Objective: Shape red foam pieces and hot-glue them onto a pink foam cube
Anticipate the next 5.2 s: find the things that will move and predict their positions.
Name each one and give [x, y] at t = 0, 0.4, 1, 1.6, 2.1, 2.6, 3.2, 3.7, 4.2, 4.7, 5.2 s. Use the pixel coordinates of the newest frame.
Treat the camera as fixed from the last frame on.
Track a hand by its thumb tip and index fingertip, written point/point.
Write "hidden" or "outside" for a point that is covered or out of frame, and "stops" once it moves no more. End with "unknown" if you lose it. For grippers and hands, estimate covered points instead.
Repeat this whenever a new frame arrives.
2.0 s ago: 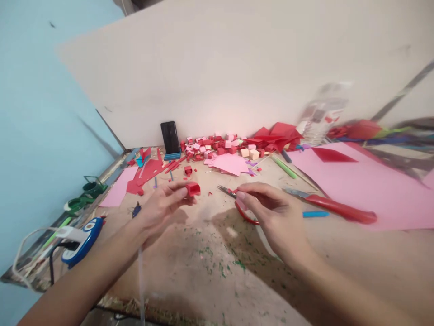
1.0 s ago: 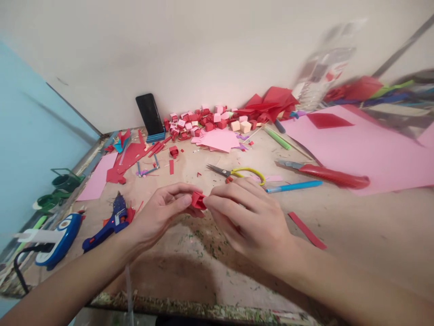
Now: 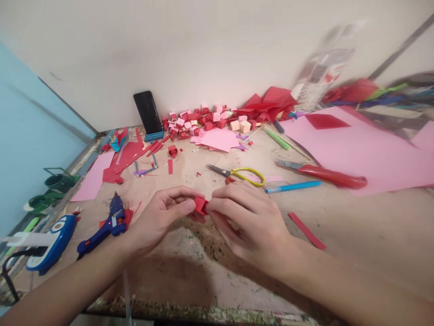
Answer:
small folded red foam box: [201, 205] [197, 201] [196, 202] [195, 195] [198, 206] [197, 211] [197, 215] [200, 218] [203, 217] [199, 204] [197, 210]
pink foam cube: hidden hidden hidden [215, 204] [207, 208] [205, 212] [204, 215] [203, 219] [204, 218] [198, 200] [197, 204]
left hand: [197, 200]/[201, 196] [195, 195]/[199, 195] [197, 195]/[199, 198] [197, 201]/[197, 190] [201, 213]/[202, 201] [201, 214]/[203, 207] [200, 217]/[204, 210] [201, 222]/[206, 218] [205, 218]/[212, 212] [197, 205]/[200, 201] [193, 209]/[201, 203]
right hand: [212, 207]/[206, 213] [209, 209]/[203, 213] [211, 210]/[198, 213] [204, 206]/[197, 205] [201, 214]/[195, 181] [196, 219]/[187, 189] [195, 221]/[183, 191] [197, 226]/[186, 186] [199, 226]/[193, 175] [193, 208]/[189, 198] [194, 209]/[185, 202]

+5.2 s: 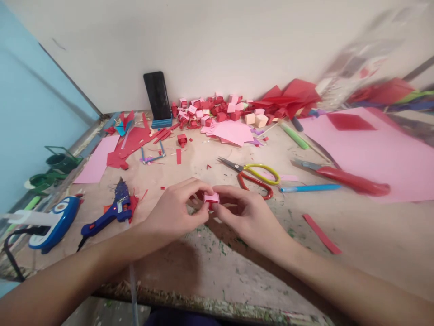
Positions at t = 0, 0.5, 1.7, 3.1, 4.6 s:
left hand: [206, 203]/[216, 197] [214, 208]/[219, 191] [212, 205]/[217, 193] [203, 203]/[206, 197] [198, 193]/[200, 186]
right hand: [208, 203]/[198, 194] [213, 196]/[206, 184] [211, 200]/[205, 187] [213, 196]/[211, 185] [216, 196]/[205, 191]

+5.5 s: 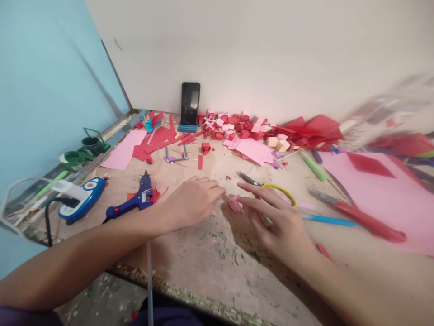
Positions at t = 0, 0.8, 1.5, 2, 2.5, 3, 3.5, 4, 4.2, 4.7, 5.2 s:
red foam square: hidden hidden hidden hidden hidden hidden hidden [178, 131] [167, 121] [260, 205] [243, 204]
left hand: [218, 198]/[222, 197] [183, 129]/[179, 135] [158, 126]/[156, 120] [153, 110]/[151, 104] [147, 140]/[146, 136] [158, 136]/[157, 130] [178, 137]/[176, 129] [183, 124]/[178, 119] [172, 113]/[167, 110] [234, 199]/[252, 203] [240, 220]/[238, 210]
right hand: [248, 205]/[233, 202] [246, 202]/[233, 196] [245, 204]/[233, 200] [244, 205]/[231, 199] [244, 206]/[232, 202] [244, 208]/[232, 202] [245, 208]/[232, 204] [247, 208]/[233, 204] [249, 208]/[234, 205] [269, 205]/[245, 198] [251, 200]/[239, 201]

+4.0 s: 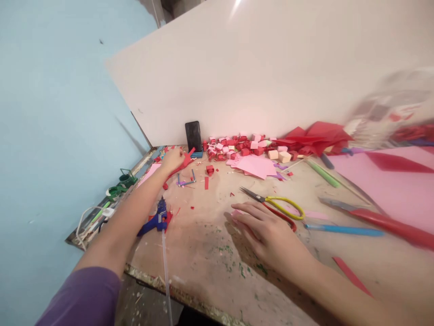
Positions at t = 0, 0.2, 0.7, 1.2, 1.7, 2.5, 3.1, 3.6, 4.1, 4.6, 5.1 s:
red foam square: [184, 161] [175, 156] [238, 214] [232, 215] [231, 216] [230, 224] [230, 227] [229, 234] [231, 240] [226, 236] [223, 226]
left hand: [187, 156]/[183, 152] [177, 150]/[174, 148] [217, 210]/[229, 212] [231, 230]/[228, 221] [222, 218]/[224, 219] [229, 222]/[233, 225] [228, 221]/[234, 226] [227, 228]/[231, 237] [229, 231]/[233, 240] [226, 224]/[225, 234] [214, 208]/[213, 216]
right hand: [241, 220]/[229, 218] [242, 220]/[230, 218] [243, 213]/[232, 210] [235, 211]/[231, 214] [227, 222]/[226, 212] [228, 222]/[226, 226] [228, 222]/[226, 227] [227, 222]/[226, 236] [227, 232]/[234, 253] [227, 235]/[237, 258] [232, 235]/[234, 254]

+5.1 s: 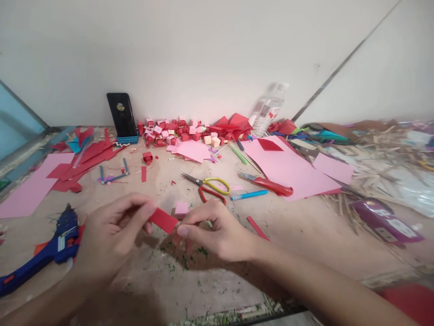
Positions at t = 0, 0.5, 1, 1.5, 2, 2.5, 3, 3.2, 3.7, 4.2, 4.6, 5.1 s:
red foam square: [163, 220] [168, 219] [172, 217] [178, 211] [175, 213] [173, 211] [171, 214] [175, 220] [178, 217] [177, 214] [175, 208] [174, 211]
left hand: [151, 200]/[150, 211] [166, 204]/[167, 213] [172, 218]/[178, 212] [175, 218]/[178, 213] [175, 221]/[175, 209] [172, 217]/[173, 207] [167, 209]/[167, 205] [168, 217]/[166, 205] [167, 226]/[174, 224] [168, 223]/[172, 224] [166, 216]/[168, 215] [164, 216]/[163, 214]
right hand: [174, 228]/[177, 249] [170, 222]/[168, 216] [175, 210]/[172, 213] [171, 216]/[171, 206] [170, 221]/[170, 209] [173, 217]/[168, 208] [179, 223]/[166, 213] [175, 220]/[172, 224] [181, 211]/[178, 219] [178, 211]/[176, 218] [171, 221]/[167, 209] [170, 224]/[168, 213]

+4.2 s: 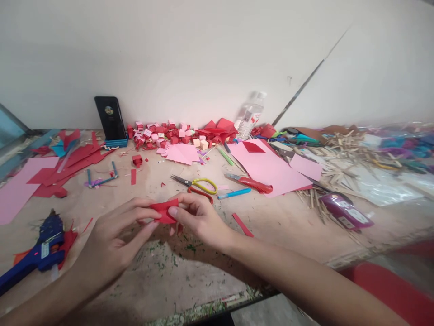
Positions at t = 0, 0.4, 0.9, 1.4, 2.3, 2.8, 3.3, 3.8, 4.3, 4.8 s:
left hand: [156, 221]/[160, 222] [155, 215]/[157, 213] [152, 214]/[152, 213] [160, 214]/[161, 213] [161, 213]/[163, 215] [160, 213]/[162, 223] [162, 213]/[164, 222] [161, 211]/[163, 220] [160, 207]/[158, 224] [162, 213]/[158, 229]
right hand: [165, 209]/[164, 215] [158, 218]/[155, 208] [158, 221]/[156, 212] [159, 217]/[157, 216] [159, 215]/[156, 214] [157, 215]/[158, 221] [163, 200]/[160, 221] [158, 213]/[159, 218] [159, 213]/[161, 224] [155, 213]/[161, 224]

